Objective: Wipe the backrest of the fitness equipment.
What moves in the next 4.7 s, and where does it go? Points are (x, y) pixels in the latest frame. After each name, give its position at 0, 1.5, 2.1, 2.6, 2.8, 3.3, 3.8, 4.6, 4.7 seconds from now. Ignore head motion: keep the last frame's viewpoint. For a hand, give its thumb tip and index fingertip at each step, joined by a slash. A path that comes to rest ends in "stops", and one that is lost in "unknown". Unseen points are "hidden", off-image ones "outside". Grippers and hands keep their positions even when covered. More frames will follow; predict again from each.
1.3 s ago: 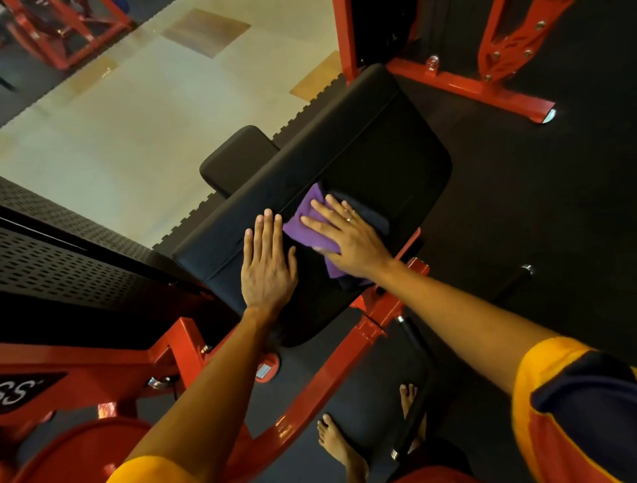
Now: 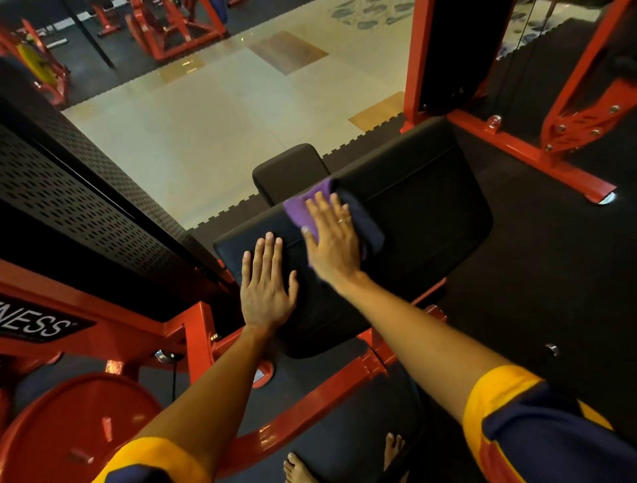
purple and dark cleaning cloth: (324, 214) (354, 250) (334, 283) (335, 312) (318, 326) (307, 343) (302, 347) (330, 329) (312, 330)
left hand: (290, 271)/(271, 241) (289, 270)/(273, 241) (293, 288)/(294, 260) (298, 296)/(302, 263) (298, 297)/(302, 264) (295, 297)/(301, 263) (295, 294)/(301, 262) (298, 296)/(301, 263) (304, 302)/(302, 265)
right hand: (306, 228)/(314, 200) (338, 251)/(354, 220) (316, 297)/(336, 267) (320, 302)/(352, 291) (308, 322)/(340, 310) (302, 335)/(334, 340) (313, 346)/(332, 356) (320, 318)/(348, 307) (294, 329)/(321, 310)

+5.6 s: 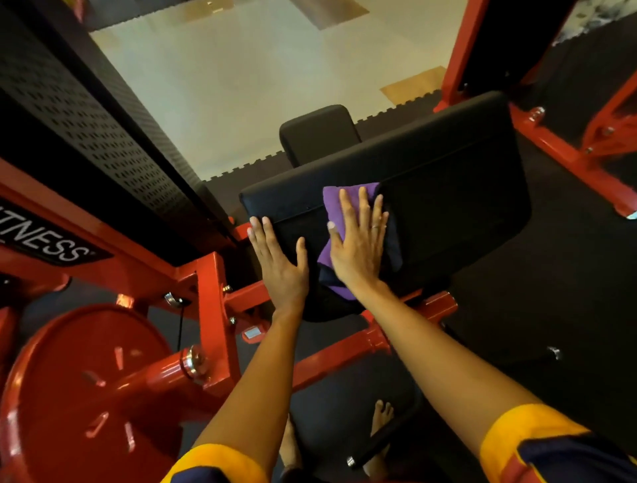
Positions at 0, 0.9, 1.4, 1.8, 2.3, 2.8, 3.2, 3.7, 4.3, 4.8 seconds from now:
purple and dark cleaning cloth: (350, 231) (332, 215) (324, 209) (311, 227) (281, 236) (276, 235) (280, 246) (294, 248) (294, 259) (311, 310)
left hand: (298, 238)/(261, 220) (282, 243)/(251, 232) (280, 245)/(252, 238) (275, 258)/(263, 258) (277, 259)/(266, 259) (278, 261)/(273, 262) (287, 260)/(267, 260) (291, 283)/(276, 282) (303, 319)/(295, 313) (304, 349)/(297, 343)
right hand: (333, 222)/(347, 192) (326, 205)/(329, 170) (321, 213)/(297, 189) (323, 244)/(285, 229) (281, 253)/(254, 239) (269, 258)/(251, 239) (262, 258)/(254, 239) (282, 256)/(258, 246) (293, 267)/(264, 252) (315, 319)/(292, 298)

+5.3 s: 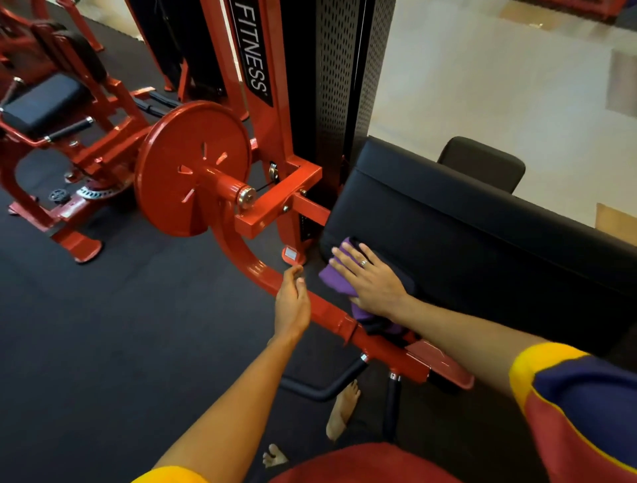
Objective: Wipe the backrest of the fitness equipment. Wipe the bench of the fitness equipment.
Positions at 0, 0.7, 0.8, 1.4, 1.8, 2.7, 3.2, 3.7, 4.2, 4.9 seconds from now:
purple and dark cleaning cloth: (350, 282) (364, 296) (366, 298) (254, 299) (124, 347) outside outside outside outside outside
left hand: (298, 279)/(300, 267) (333, 290)/(329, 284) (339, 287)/(339, 287) (244, 280)/(250, 276) (91, 322)/(83, 320) outside outside outside outside outside
right hand: (358, 300)/(340, 261) (371, 313)/(357, 285) (371, 311)/(356, 282) (272, 300)/(253, 247) (125, 293)/(119, 278) outside outside outside outside outside

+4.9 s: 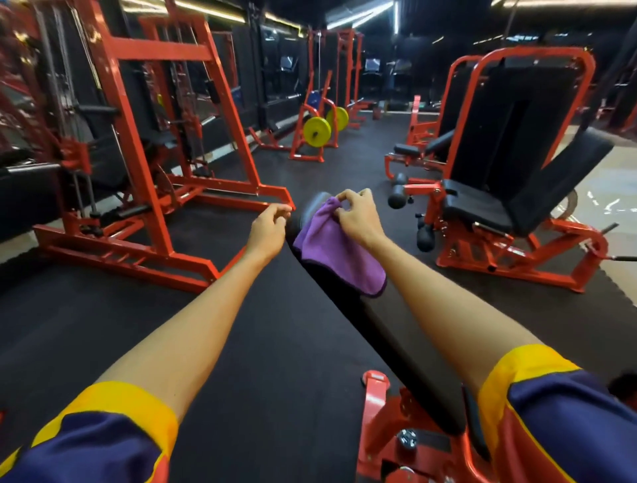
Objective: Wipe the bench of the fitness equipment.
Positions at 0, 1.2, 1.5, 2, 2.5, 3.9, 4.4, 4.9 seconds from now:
purple and dark cleaning cloth: (338, 249) (353, 227) (346, 218) (336, 208) (341, 213) (353, 232) (335, 237) (335, 270)
left hand: (280, 224)/(291, 215) (289, 214)/(295, 207) (290, 212)/(299, 211) (281, 219)/(290, 217) (287, 213)/(288, 208) (306, 203)/(308, 193) (304, 207)/(307, 197) (296, 210)/(301, 202)
right hand: (339, 210)/(335, 206) (326, 222)/(323, 201) (301, 206)/(294, 192) (291, 198)/(293, 213) (301, 194)/(295, 204) (340, 206)/(345, 207) (331, 207)/(333, 213) (305, 259)/(323, 229)

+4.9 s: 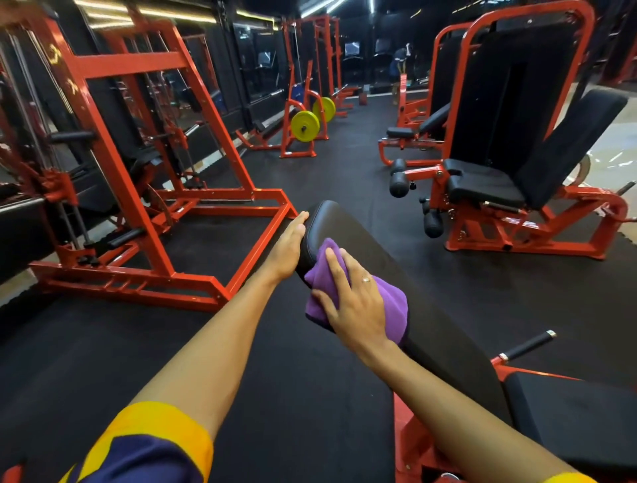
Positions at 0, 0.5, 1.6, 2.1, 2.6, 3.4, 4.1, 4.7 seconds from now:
purple and dark cleaning cloth: (356, 297) (370, 308) (391, 289) (402, 281) (396, 264) (406, 278) (419, 320) (427, 353)
left hand: (300, 229)/(304, 217) (299, 228)/(304, 217) (330, 227)/(329, 212) (364, 245)/(355, 223) (372, 252)/(360, 223) (385, 278)/(374, 249) (380, 276)/(375, 252) (377, 278)/(373, 254)
right hand: (319, 288)/(335, 250) (339, 303)/(346, 267) (385, 264)/(389, 251) (392, 252)/(393, 239) (384, 236)/(379, 226) (396, 258)/(396, 250) (404, 300)/(409, 283) (422, 328)/(427, 322)

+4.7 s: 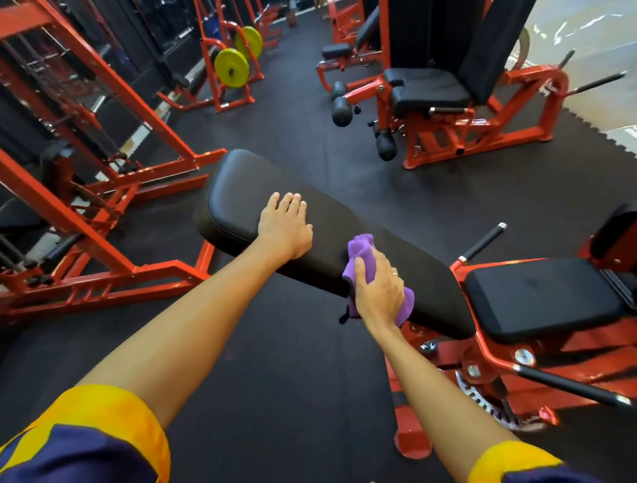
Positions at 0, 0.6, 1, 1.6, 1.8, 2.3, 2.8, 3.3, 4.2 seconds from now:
purple and dark cleaning cloth: (372, 283) (374, 298) (377, 293) (383, 274) (370, 241) (376, 233) (379, 227) (386, 234) (413, 287)
left hand: (307, 222)/(299, 197) (310, 223)/(301, 198) (312, 224)/(303, 199) (326, 223)/(318, 198) (330, 220)/(321, 195) (338, 216)/(328, 192) (339, 215)/(330, 190) (338, 215)/(329, 192) (343, 222)/(335, 200)
right hand: (362, 261)/(370, 252) (346, 290)/(362, 262) (356, 283)/(368, 258) (372, 250)/(374, 240) (363, 213)/(362, 214) (359, 202)/(357, 206) (354, 198)/(351, 210) (361, 203)/(363, 215) (402, 264)/(402, 255)

